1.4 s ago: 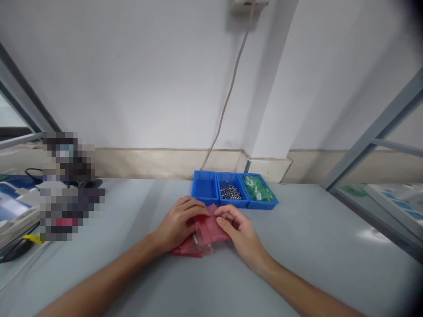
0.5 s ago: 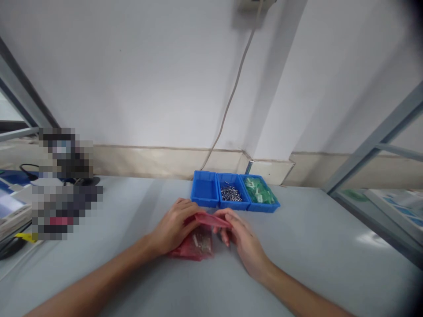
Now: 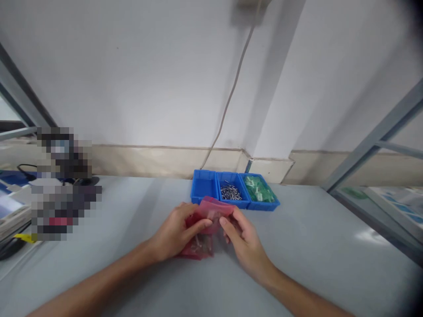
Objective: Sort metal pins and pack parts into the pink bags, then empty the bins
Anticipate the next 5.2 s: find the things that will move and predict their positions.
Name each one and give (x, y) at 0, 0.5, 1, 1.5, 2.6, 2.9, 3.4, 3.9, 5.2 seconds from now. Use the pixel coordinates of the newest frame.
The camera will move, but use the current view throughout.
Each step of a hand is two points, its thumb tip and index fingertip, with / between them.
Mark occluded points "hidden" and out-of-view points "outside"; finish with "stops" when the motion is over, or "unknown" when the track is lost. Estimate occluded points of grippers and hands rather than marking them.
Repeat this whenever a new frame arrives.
pink plastic bag of small parts: (214, 214) (220, 219) (217, 213) (218, 224) (219, 212) (217, 215) (215, 215) (216, 222) (209, 206)
left hand: (209, 219)/(207, 219) (208, 230)/(211, 229) (203, 224)/(216, 215) (201, 221)/(213, 215) (198, 221)/(217, 212) (202, 222)/(213, 211) (203, 215)/(205, 216) (196, 219)/(213, 209) (198, 204)/(206, 203)
right hand: (222, 217)/(217, 216) (227, 209)/(228, 206) (230, 211)/(225, 215) (231, 210)/(228, 206) (229, 209)/(226, 217) (228, 209)/(231, 202) (223, 220)/(221, 222) (230, 213)/(224, 213) (232, 208)/(222, 204)

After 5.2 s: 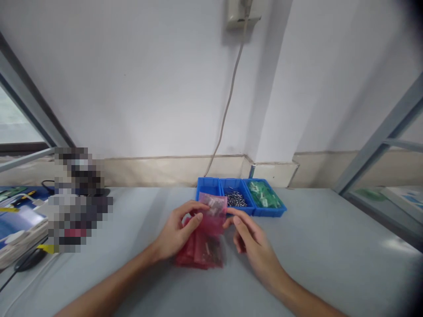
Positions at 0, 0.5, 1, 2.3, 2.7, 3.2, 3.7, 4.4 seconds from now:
pink plastic bag of small parts: (212, 214) (206, 191) (209, 194) stops
pink plastic bag of small parts: (211, 248) (211, 248) (211, 248) (221, 243) (218, 241) (225, 241) (218, 219) (223, 220)
left hand: (201, 213)/(209, 211) (201, 189)/(204, 183) (206, 193)/(210, 191) (210, 217)/(213, 219) (204, 223)/(213, 216) (207, 238)/(218, 231) (212, 229)/(212, 228) (202, 230)/(220, 219)
right hand: (234, 215)/(225, 211) (230, 222)/(224, 217) (228, 225)/(222, 221) (211, 249)/(209, 220) (223, 228)/(222, 229) (227, 226)/(227, 217) (229, 225)/(229, 215) (236, 218)/(227, 211)

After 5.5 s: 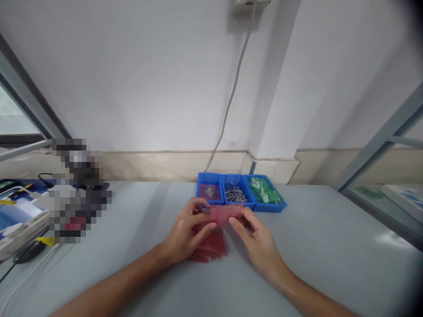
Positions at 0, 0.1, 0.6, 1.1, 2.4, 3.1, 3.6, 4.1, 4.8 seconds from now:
pink plastic bag of small parts: (226, 216) (224, 217) (226, 215) (226, 225) (227, 212) (225, 217) (225, 218) stops
left hand: (213, 224)/(216, 226) (213, 227)/(218, 227) (209, 226)/(222, 222) (211, 227)/(221, 214) (211, 221)/(223, 220) (209, 225)/(225, 218) stops
right hand: (231, 217)/(228, 219) (232, 216)/(232, 210) (239, 215)/(235, 224) (237, 216)/(237, 208) (237, 214)/(237, 223) (236, 213)/(235, 221) (235, 214)/(235, 223) (236, 212)/(234, 220) (236, 212)/(237, 215)

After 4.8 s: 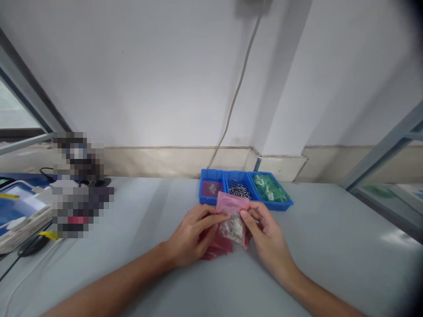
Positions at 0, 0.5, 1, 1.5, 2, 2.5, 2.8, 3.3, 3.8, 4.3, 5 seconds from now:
pink plastic bag of small parts: (232, 218) (231, 220) (229, 220) (226, 219) (225, 219) (227, 225) (231, 212) (217, 198) (203, 185) (209, 184) (213, 186)
left hand: (215, 227)/(233, 217) (211, 222)/(228, 211) (209, 222)/(221, 217) (213, 219)/(220, 217) (219, 220)/(220, 223) (218, 224)/(217, 234) (218, 222)/(228, 222) (208, 211)/(220, 205) (200, 197)/(205, 187) (205, 201)/(209, 191) (203, 200)/(214, 197)
right hand: (242, 210)/(242, 213) (242, 210)/(245, 206) (242, 211)/(234, 212) (234, 220)/(231, 216) (235, 217)/(234, 221) (236, 216)/(236, 219) (243, 208)/(237, 220) (239, 212)/(235, 207) (237, 215)/(233, 211) (233, 215)/(230, 212) (231, 215)/(228, 211)

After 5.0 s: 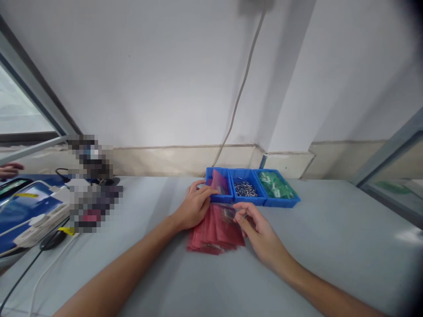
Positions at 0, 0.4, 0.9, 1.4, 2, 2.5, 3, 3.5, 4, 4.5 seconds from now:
left hand: (209, 198)/(220, 195) (211, 199)/(222, 191) (212, 200)/(219, 190) (216, 201)/(219, 190) (222, 196)/(221, 189) (224, 189)/(223, 187) (219, 187)/(221, 181) (218, 195)/(222, 180) (221, 188)/(221, 183) (221, 188)/(221, 190)

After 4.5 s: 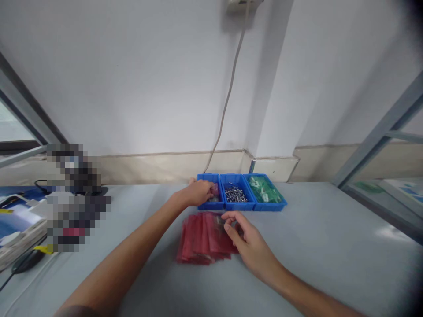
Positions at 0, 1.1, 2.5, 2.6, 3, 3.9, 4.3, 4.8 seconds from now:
pink plastic bag of small parts: (221, 233) (221, 233) (219, 230) (220, 229) (219, 234) (219, 222) stops
left hand: (212, 194)/(212, 196) (214, 211)/(219, 196) (206, 220)/(219, 220) (204, 219)/(220, 216) (207, 233)/(223, 220) (218, 225)/(214, 224) (219, 226)/(221, 219) (218, 227)/(220, 220)
right hand: (226, 222)/(222, 220) (224, 226)/(219, 225) (226, 219)/(227, 218) (226, 219)/(227, 216) (226, 224)/(224, 219) (230, 219)/(232, 231) (226, 223)/(224, 227) (226, 223)/(224, 227)

